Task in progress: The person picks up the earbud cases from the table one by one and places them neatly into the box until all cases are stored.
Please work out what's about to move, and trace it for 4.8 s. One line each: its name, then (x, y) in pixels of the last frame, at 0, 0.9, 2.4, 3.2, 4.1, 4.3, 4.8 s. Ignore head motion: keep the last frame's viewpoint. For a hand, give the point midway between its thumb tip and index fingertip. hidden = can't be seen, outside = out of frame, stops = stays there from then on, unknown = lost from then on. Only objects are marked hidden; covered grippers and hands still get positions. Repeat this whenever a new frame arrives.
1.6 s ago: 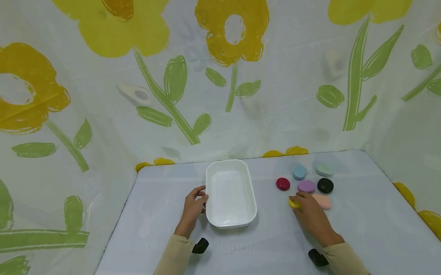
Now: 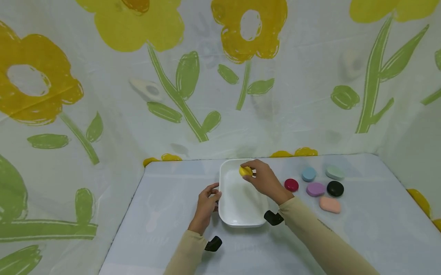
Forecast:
yellow round earbud case: (246, 171) (233, 177) stops
red round earbud case: (291, 185) (291, 185) (290, 184) (290, 185) (271, 170) (261, 169) (250, 171)
right hand: (241, 173) (234, 173) (288, 186) (288, 187) (268, 171) (259, 170) (248, 172)

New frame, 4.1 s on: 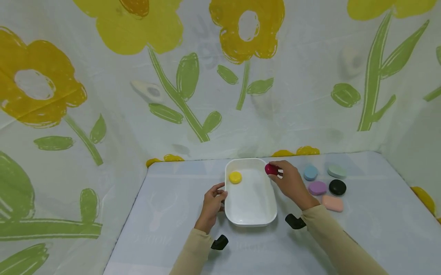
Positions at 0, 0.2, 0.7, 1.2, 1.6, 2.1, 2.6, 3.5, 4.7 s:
red round earbud case: (271, 169) (262, 168) (251, 170) (251, 176) stops
pink earbud case: (333, 203) (333, 203) (333, 203) (333, 203) (333, 203) (333, 203) (330, 202) (324, 205) (283, 183)
right hand: (269, 171) (260, 169) (249, 171) (251, 171) (286, 174) (326, 194) (328, 202) (326, 207) (283, 185)

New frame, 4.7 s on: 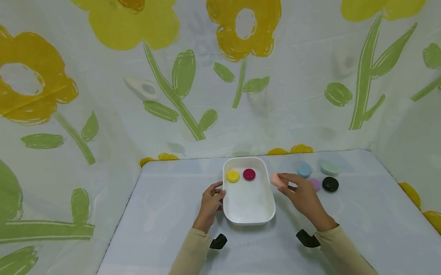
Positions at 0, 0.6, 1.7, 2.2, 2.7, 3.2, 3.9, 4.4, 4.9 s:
pink earbud case: (278, 181) (244, 180) (240, 188) stops
purple oval earbud case: (314, 184) (314, 184) (314, 184) (314, 184) (309, 185) (305, 186) (264, 175) (253, 181) (259, 186)
right hand: (278, 182) (243, 182) (257, 178) (303, 184) (308, 188) (304, 186) (262, 176) (250, 184) (264, 181)

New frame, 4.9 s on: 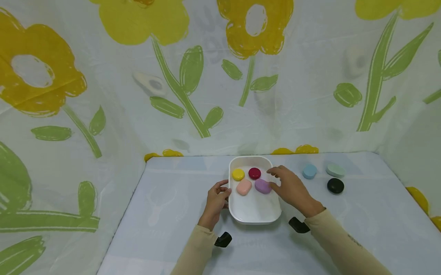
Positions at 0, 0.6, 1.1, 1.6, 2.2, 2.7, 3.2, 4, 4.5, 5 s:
black oval earbud case: (335, 186) (334, 186) (333, 185) (325, 187) (295, 183) (265, 187) (252, 197) (243, 200) stops
right hand: (268, 180) (329, 187) (331, 187) (322, 188) (291, 185) (260, 190) (247, 200) (272, 187) (310, 178) (311, 173)

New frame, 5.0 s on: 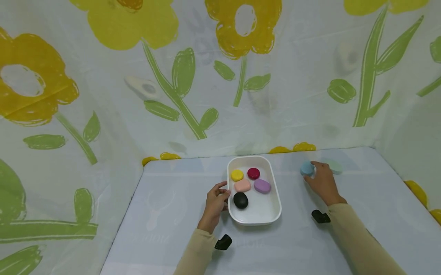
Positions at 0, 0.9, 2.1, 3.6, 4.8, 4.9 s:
light blue earbud case: (307, 169) (306, 169) (293, 176) (258, 196) (260, 200) (260, 200)
right hand: (308, 171) (306, 170) (290, 175) (255, 198) (328, 168) (330, 168)

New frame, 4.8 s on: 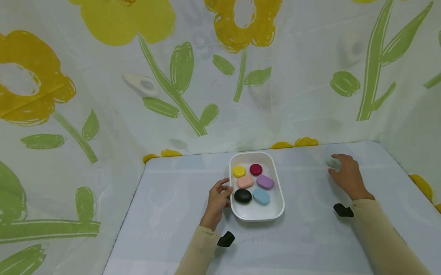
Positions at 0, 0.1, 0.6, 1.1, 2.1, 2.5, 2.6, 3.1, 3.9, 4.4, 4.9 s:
mint green earbud case: (333, 163) (333, 163) (332, 165) (323, 171) (287, 176) (273, 183) (270, 185) (258, 199) (252, 206) (251, 209) (251, 210)
right hand: (331, 164) (332, 164) (333, 166) (322, 170) (286, 176) (271, 185) (268, 187) (256, 203) (249, 212) (249, 210) (268, 197)

